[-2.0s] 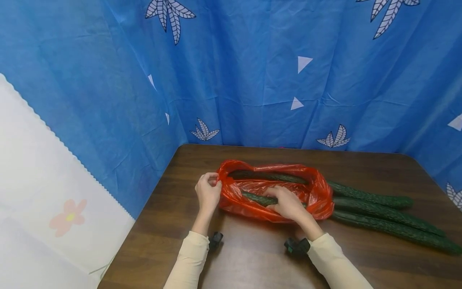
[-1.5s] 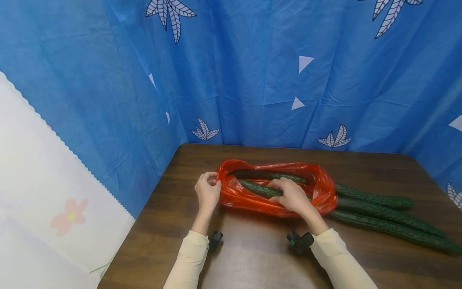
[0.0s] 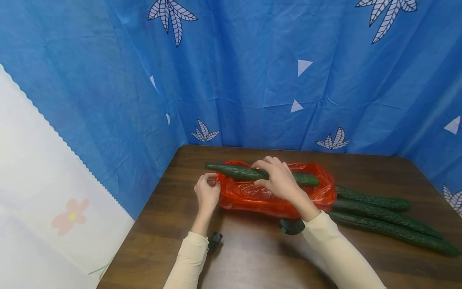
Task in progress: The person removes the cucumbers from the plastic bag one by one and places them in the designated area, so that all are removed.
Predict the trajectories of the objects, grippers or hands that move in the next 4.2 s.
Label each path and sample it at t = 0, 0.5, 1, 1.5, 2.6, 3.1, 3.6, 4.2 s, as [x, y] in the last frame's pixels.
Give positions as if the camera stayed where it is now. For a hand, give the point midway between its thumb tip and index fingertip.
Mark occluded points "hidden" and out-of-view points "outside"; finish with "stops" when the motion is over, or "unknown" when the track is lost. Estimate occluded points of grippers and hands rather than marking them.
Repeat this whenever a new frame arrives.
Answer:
long tapered green cucumber: [262, 174] [283, 168] [334, 170] [378, 199] [394, 242] stops
right hand: [253, 177] [272, 171] [320, 173] [361, 201] [377, 245] [374, 241] [373, 241] [333, 185]

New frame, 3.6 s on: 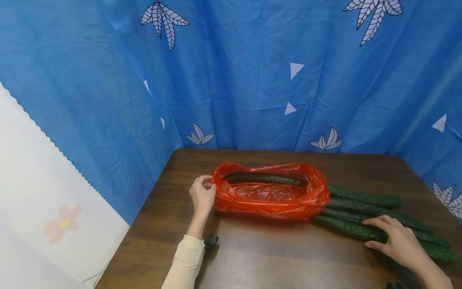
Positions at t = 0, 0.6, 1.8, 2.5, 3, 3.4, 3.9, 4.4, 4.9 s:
curved dark green cucumber: [265, 178] [265, 178] [265, 178] [264, 177] [264, 176] [265, 176] [268, 174] [267, 171] [264, 167]
right hand: [366, 237] [326, 184] [255, 180] [253, 177] [254, 177] [254, 178] [257, 176] [259, 174] [253, 170]

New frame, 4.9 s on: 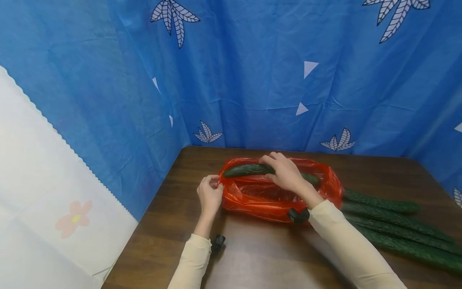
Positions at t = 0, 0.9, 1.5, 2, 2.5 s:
curved dark green cucumber: [272, 170] [281, 160] [329, 175] [361, 199] [395, 231]
right hand: [261, 171] [271, 162] [316, 178] [352, 202] [381, 230]

